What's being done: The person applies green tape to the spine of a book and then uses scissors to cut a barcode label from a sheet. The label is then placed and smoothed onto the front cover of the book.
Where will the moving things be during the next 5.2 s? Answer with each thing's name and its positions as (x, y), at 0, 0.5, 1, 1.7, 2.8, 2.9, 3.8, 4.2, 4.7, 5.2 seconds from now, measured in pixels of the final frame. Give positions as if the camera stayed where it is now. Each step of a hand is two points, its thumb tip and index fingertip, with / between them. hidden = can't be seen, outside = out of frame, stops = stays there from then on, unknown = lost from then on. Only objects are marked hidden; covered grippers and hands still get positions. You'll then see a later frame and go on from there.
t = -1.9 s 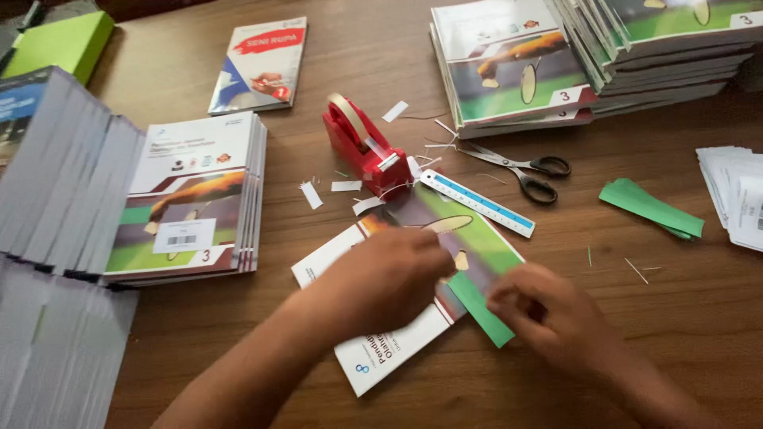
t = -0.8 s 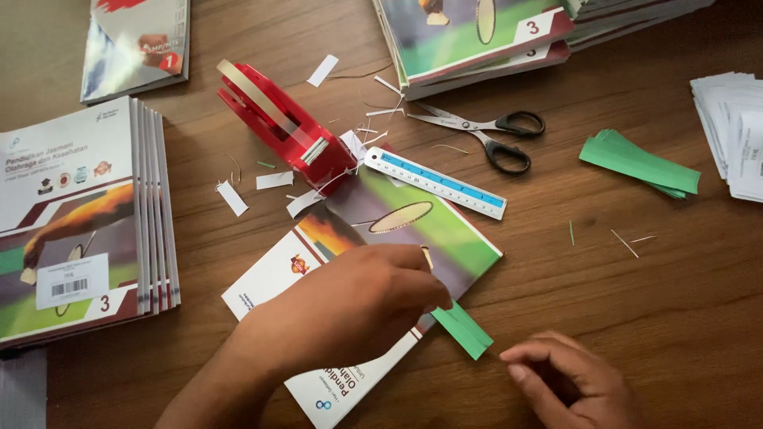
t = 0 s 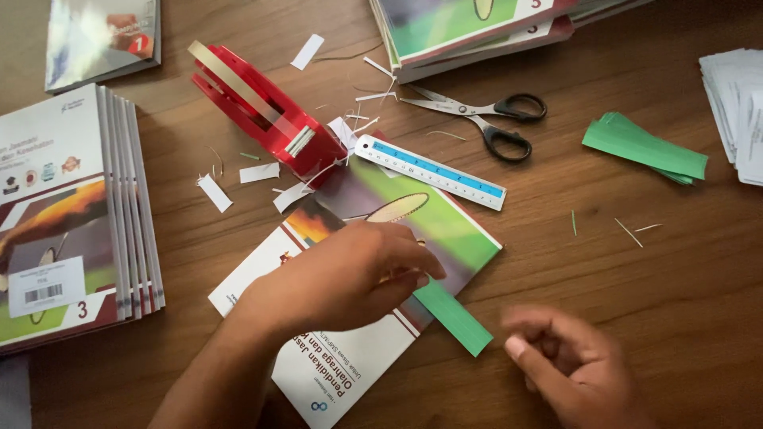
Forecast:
green paper strip: (453, 316) (448, 312) (449, 311) (450, 310) (451, 309) (452, 309) (455, 314) (456, 321) (460, 323) (466, 328)
left hand: (408, 285)/(435, 282) (415, 268)/(426, 247) (414, 263)/(419, 243) (410, 259)/(415, 242) (395, 260)/(398, 245) (403, 265)/(402, 252) (434, 344)/(453, 287) (440, 344)/(455, 301) (467, 322)/(468, 331) (472, 318)/(476, 333)
right hand: (514, 354)/(504, 327) (511, 357)/(509, 318) (505, 353)/(506, 317) (504, 345)/(504, 312) (505, 347)/(505, 310) (507, 348)/(505, 309) (503, 347)/(506, 305) (500, 348)/(502, 309) (507, 349)/(508, 304) (526, 335)/(523, 293)

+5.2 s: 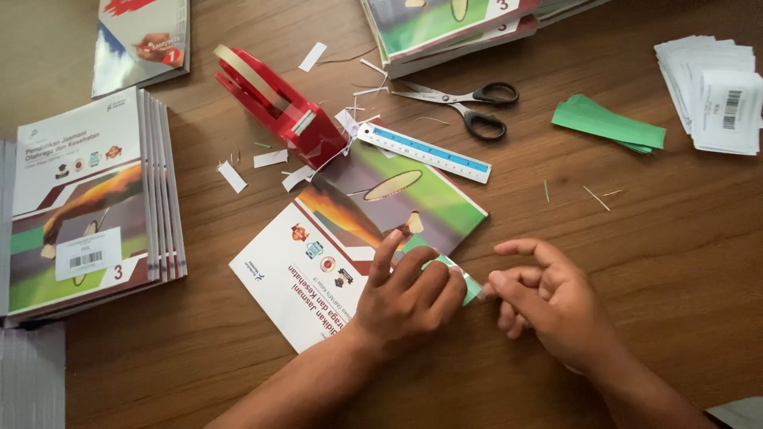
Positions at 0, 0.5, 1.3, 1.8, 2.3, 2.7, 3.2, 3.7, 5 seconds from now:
badminton-cover textbook: (359, 257) (359, 257) (355, 260) (325, 303) (375, 421) (374, 361) (332, 305) stops
green paper strip: (445, 268) (447, 280) (428, 277) (371, 253) (398, 303) (374, 258) (374, 256) (369, 245) (360, 254)
blue and white ruler: (424, 153) (424, 153) (436, 165) (486, 159) stops
left hand: (449, 260)/(452, 272) (445, 299)/(453, 254) (396, 317)/(386, 293) (283, 344)/(282, 340) (323, 356)/(318, 359) (333, 289)/(334, 254) (360, 287)/(356, 229) (361, 272)/(370, 229) (351, 307)/(347, 232)
right hand: (501, 283)/(500, 252) (480, 301)/(482, 259) (466, 318)/(475, 267) (415, 319)/(451, 244) (427, 357)/(460, 294) (389, 276)/(404, 222) (385, 264)/(401, 205) (402, 259)/(404, 207) (387, 304)/(377, 283)

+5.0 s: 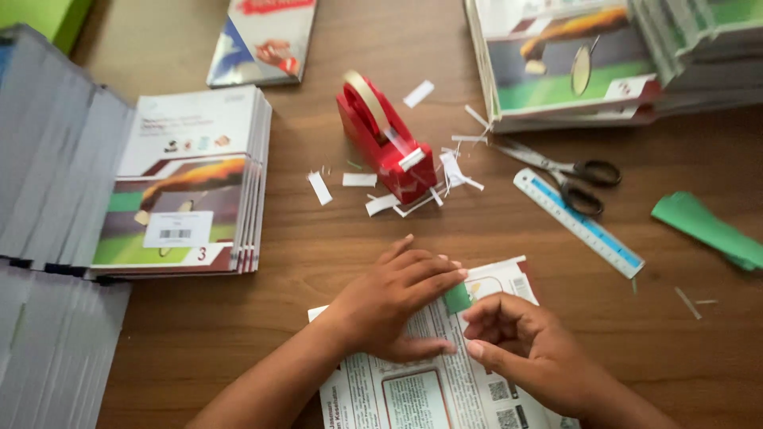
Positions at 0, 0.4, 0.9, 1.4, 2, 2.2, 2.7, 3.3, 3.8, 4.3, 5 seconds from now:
piece of clear tape: hidden hidden hidden hidden hidden hidden hidden (411, 177) (410, 181) (459, 241) (470, 231)
left hand: (450, 349)/(462, 274) (424, 199)/(394, 173) (400, 189)/(387, 165) (399, 187)/(388, 154) (397, 186)/(403, 171) (397, 185)/(403, 169) (398, 187)/(404, 163) (396, 185)/(406, 170) (396, 184)/(406, 168) (449, 258)/(458, 209) (446, 246)/(436, 210)
right hand: (476, 353)/(465, 328) (459, 206)/(457, 214) (399, 156)/(403, 125) (409, 161)/(422, 118) (418, 171)/(432, 140) (405, 176)/(427, 145) (399, 171)/(425, 140) (413, 181)/(426, 146) (416, 192)/(431, 147) (519, 234)/(485, 164) (514, 232)/(522, 163)

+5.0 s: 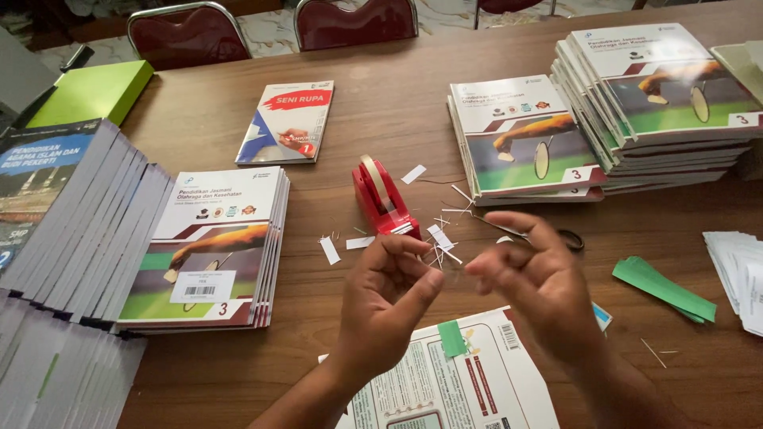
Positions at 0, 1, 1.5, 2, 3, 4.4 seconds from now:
piece of clear tape: (454, 271) (465, 327) (459, 326) (457, 328) (455, 325) (456, 333)
left hand: (436, 281)/(428, 253) (453, 328)/(458, 320) (441, 336)/(451, 319) (443, 337)/(449, 324) (440, 336)/(446, 326) (431, 339)/(449, 329)
right hand: (487, 271)/(490, 220) (479, 344)/(470, 294) (470, 341)/(466, 288) (468, 338)/(466, 285) (464, 343)/(459, 284) (471, 343)/(468, 297)

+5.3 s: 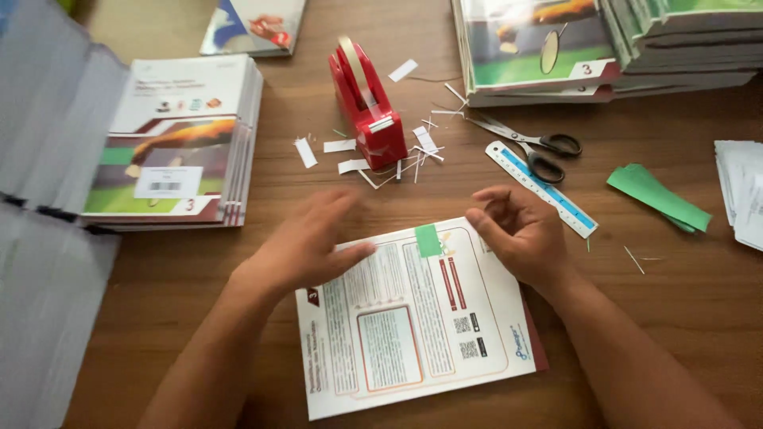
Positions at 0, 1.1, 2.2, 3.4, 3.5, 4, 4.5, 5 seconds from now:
badminton-cover textbook: (415, 316) (421, 332) (424, 311) (425, 284) stops
green paper strip: (427, 241) (511, 384) (473, 385) (464, 328) stops
red tape dispenser: (366, 105) (366, 105) (366, 105) (366, 105) (383, 113) stops
left hand: (368, 255)/(362, 209) (305, 412)/(306, 422) outside/(339, 392) (354, 130)/(342, 107) (367, 142)/(355, 112) (385, 138)/(375, 113) (383, 134)/(375, 121) (387, 134)/(376, 125)
right hand: (474, 213)/(475, 198) (560, 374)/(544, 360) (468, 414)/(497, 341) (507, 227)/(517, 182) (463, 187)/(467, 147) (388, 101)/(387, 66) (387, 116)/(394, 60) (381, 112)/(397, 63)

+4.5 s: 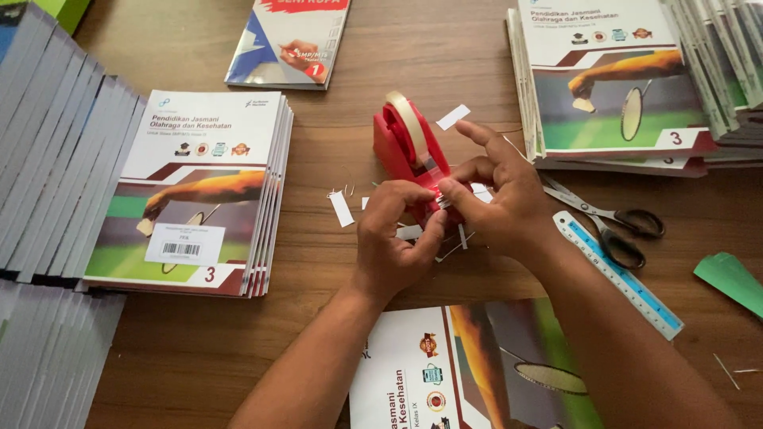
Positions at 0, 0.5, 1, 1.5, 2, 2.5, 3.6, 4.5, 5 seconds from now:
red tape dispenser: (417, 161) (417, 158) (418, 163) (413, 160) (413, 160) (418, 163) (424, 168) (412, 148) (438, 222)
strip of clear tape: hidden (435, 167) (474, 236) (471, 231) (471, 234) (468, 236) (471, 240) (482, 240) (498, 331)
left hand: (443, 211)/(434, 197) (448, 212)/(434, 199) (446, 217)/(445, 194) (443, 213)/(457, 200) (440, 210)/(450, 193) (441, 212)/(442, 189) (443, 215)/(451, 201) (464, 209)/(468, 203) (476, 321)/(463, 329)
right hand: (446, 188)/(460, 123) (447, 191)/(467, 131) (496, 267)/(496, 233) (491, 258)/(482, 245) (488, 265)/(483, 260) (487, 267)/(481, 262) (487, 274)/(484, 271) (487, 272)/(483, 257) (510, 354)/(506, 334)

